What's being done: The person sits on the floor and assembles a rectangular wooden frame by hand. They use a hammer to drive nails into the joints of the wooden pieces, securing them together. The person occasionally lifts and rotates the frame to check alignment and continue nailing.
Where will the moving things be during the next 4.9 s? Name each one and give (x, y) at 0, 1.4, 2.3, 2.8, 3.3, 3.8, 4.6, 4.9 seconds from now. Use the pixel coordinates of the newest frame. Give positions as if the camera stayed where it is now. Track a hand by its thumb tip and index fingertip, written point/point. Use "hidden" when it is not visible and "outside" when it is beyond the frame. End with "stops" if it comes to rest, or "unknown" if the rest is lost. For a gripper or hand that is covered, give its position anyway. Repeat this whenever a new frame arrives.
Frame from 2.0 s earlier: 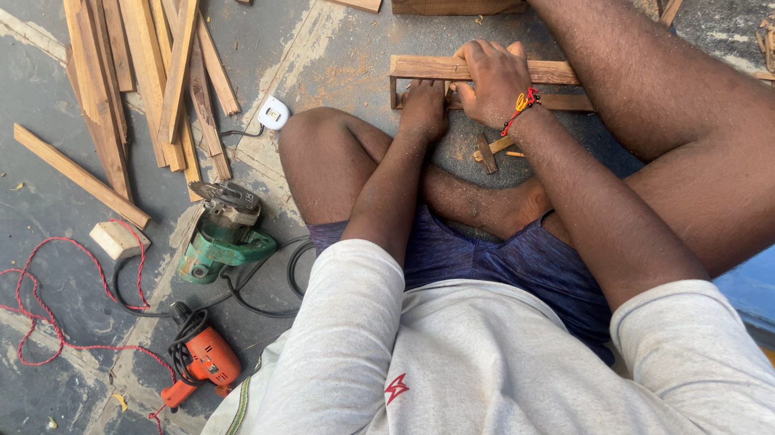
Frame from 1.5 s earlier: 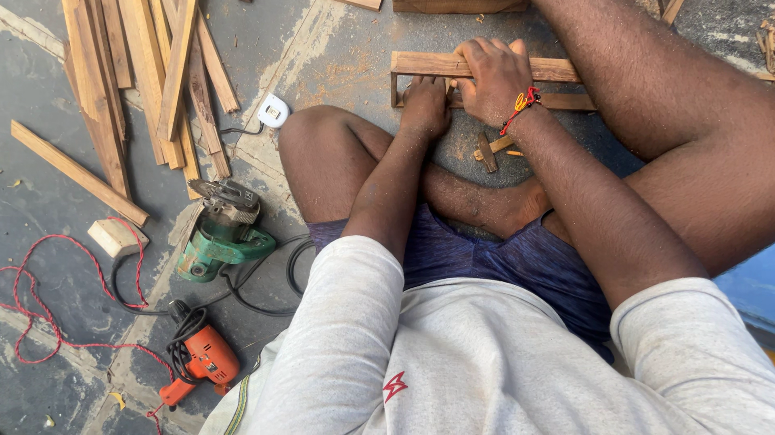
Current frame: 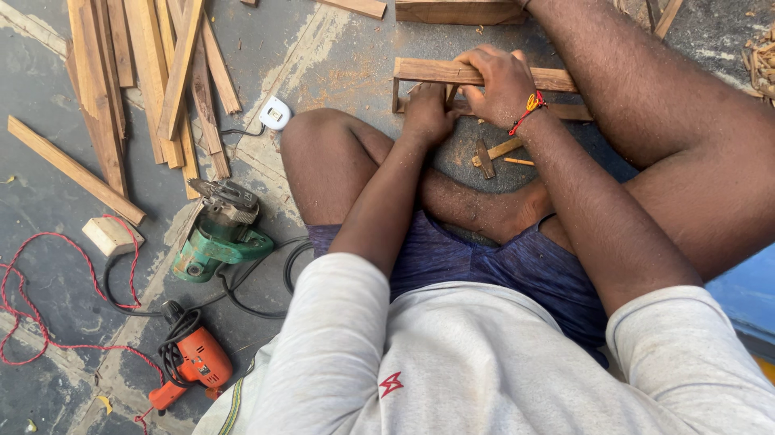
wooden-handled hammer: (496, 152) (496, 152) (496, 152) (496, 152) (489, 161) (531, 82) (506, 73) (507, 60)
left hand: (451, 110)/(442, 89) (456, 91)/(449, 78) (430, 39)/(437, 30) (437, 41)/(436, 45) (435, 43)/(435, 47) (437, 48)/(441, 48) (435, 51)/(437, 56) (433, 53)/(437, 57)
right hand: (461, 89)/(458, 66) (470, 91)/(463, 66) (478, 97)/(467, 70) (485, 99)/(492, 96) (504, 158)/(499, 152) (524, 120)/(520, 99) (511, 101)/(515, 66) (506, 103)/(519, 61)

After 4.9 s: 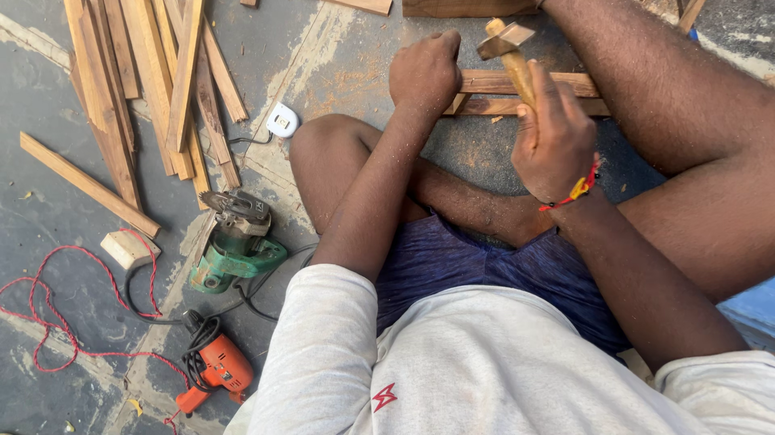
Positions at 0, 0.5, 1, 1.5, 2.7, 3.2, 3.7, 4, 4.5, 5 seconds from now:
wooden-handled hammer: (517, 66) (495, 80) (500, 67) (502, 56) (535, 80) (532, 79) (527, 78) (518, 79) (525, 59) (496, 77)
right hand: (518, 109)/(531, 65) (512, 112)/(520, 64) (516, 108)/(522, 56) (517, 100)/(522, 54) (531, 102)/(517, 93) (529, 105)/(519, 88) (526, 104)/(515, 91) (526, 109)/(517, 89) (529, 101)/(542, 52) (518, 111)/(522, 60)

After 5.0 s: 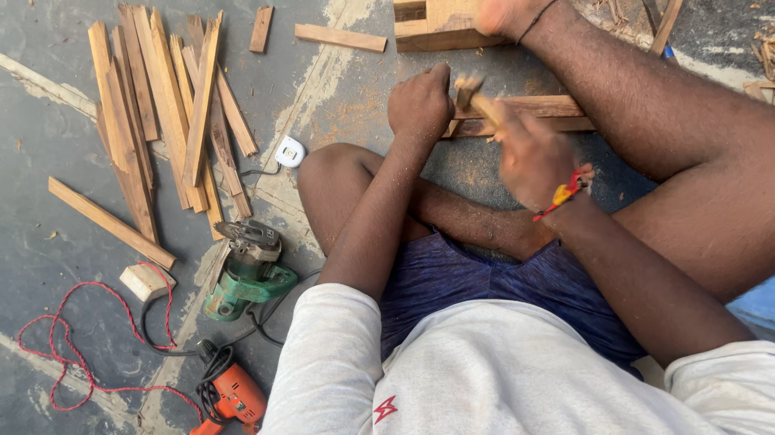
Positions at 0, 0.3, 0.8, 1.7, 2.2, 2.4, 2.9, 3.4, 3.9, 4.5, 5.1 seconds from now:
rectangular wooden frame: (496, 116) (494, 117) (495, 119) (493, 116) (503, 109) (511, 109) (524, 90) (560, 73) (559, 65) (540, 72) (471, 93)
wooden-handled hammer: (482, 105) (495, 86) (484, 103) (494, 85) (508, 120) (498, 184) (488, 161) (506, 173) stops
left hand: (439, 88)/(439, 88) (439, 89)/(439, 88) (440, 87)/(440, 87) (439, 86)/(439, 87) (439, 83)/(439, 84) (441, 79)/(442, 78) (439, 56)/(442, 54) (440, 49)/(442, 47) (436, 46)/(432, 46) (352, 33)/(362, 20) (385, 122)/(398, 75)
right hand: (506, 135)/(506, 89) (511, 127)/(513, 80) (507, 135)/(502, 85) (511, 128)/(510, 78) (523, 144)/(514, 120) (515, 190)/(501, 179) (500, 162)/(490, 153) (472, 64)/(465, 50) (465, 70)/(468, 59) (486, 49)/(481, 47) (641, 1)/outside

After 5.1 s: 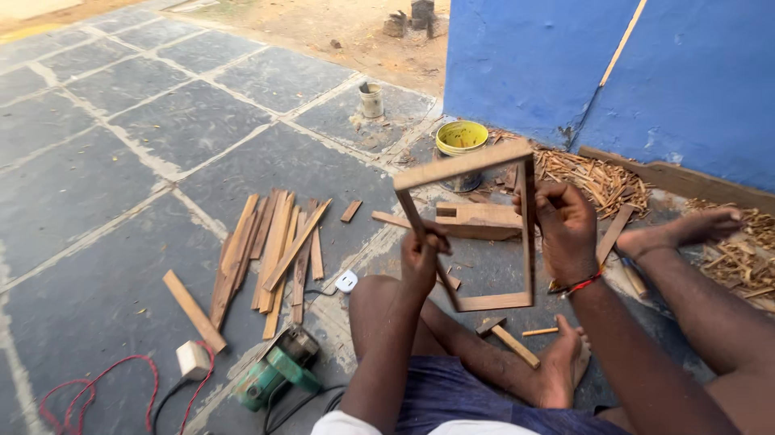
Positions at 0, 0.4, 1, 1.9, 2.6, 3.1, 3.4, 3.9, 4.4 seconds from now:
rectangular wooden frame: (475, 230) (470, 224) (493, 226) (503, 202) (511, 199) (529, 205) (517, 194) (466, 207) (470, 211)
left hand: (430, 236)/(439, 226) (402, 239)/(413, 234) (418, 234)/(427, 226) (464, 186)/(462, 195) (475, 196)/(468, 204) (481, 189)/(480, 195) (472, 172)/(481, 184) (427, 183)/(447, 190) (428, 186)/(453, 194)
right hand: (539, 196)/(538, 197) (569, 204)/(568, 204) (578, 234)/(577, 234) (555, 214)/(551, 215) (559, 219)/(553, 228) (587, 201)/(559, 191) (583, 202)/(560, 184) (500, 191)/(484, 184) (485, 178)/(474, 166)

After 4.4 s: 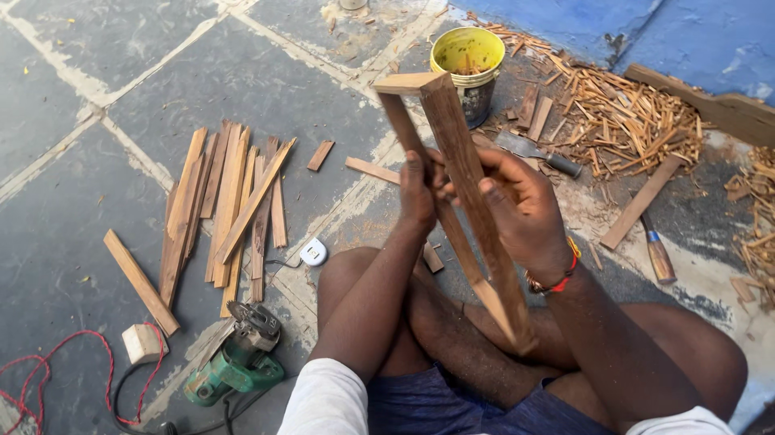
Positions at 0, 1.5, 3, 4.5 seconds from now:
rectangular wooden frame: (458, 205) (474, 191) (488, 176) (418, 172)
left hand: (405, 154)/(440, 163) (429, 170)/(437, 171) (455, 174)/(421, 147) (445, 178)/(432, 157)
right hand: (481, 180)/(467, 152) (552, 175)/(521, 166) (544, 212)/(535, 208) (486, 290)/(487, 294)

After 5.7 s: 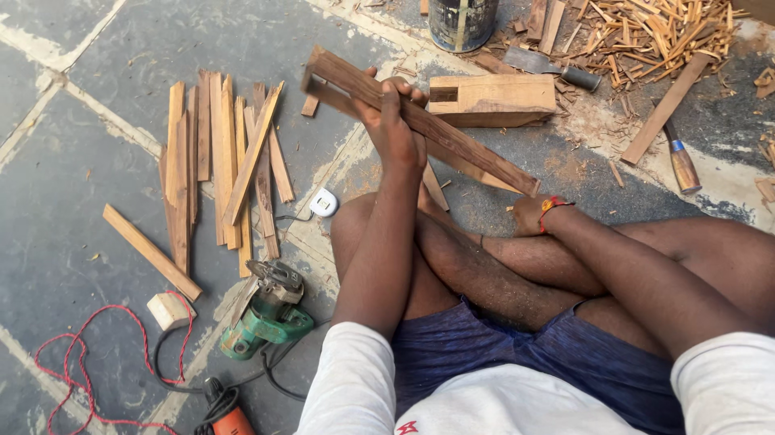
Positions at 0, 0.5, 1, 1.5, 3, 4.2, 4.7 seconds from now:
rectangular wooden frame: (421, 130) (436, 128) (465, 135) (548, 151) (565, 156) stops
wooden-handled hammer: hidden hidden (546, 141) (574, 131) (542, 141) (494, 129) (510, 101)
left hand: (387, 82)/(372, 66) (390, 94)/(371, 83) (439, 121)/(430, 120) (485, 163)/(485, 139) (476, 140)/(475, 144) (472, 120)/(480, 112) (469, 121)/(478, 113)
right hand: (516, 238)/(530, 216) (534, 219)/(537, 209) (560, 155)/(552, 157) (577, 119)/(560, 120) (552, 146)/(548, 138) (515, 133)/(500, 118) (534, 124)/(528, 106)

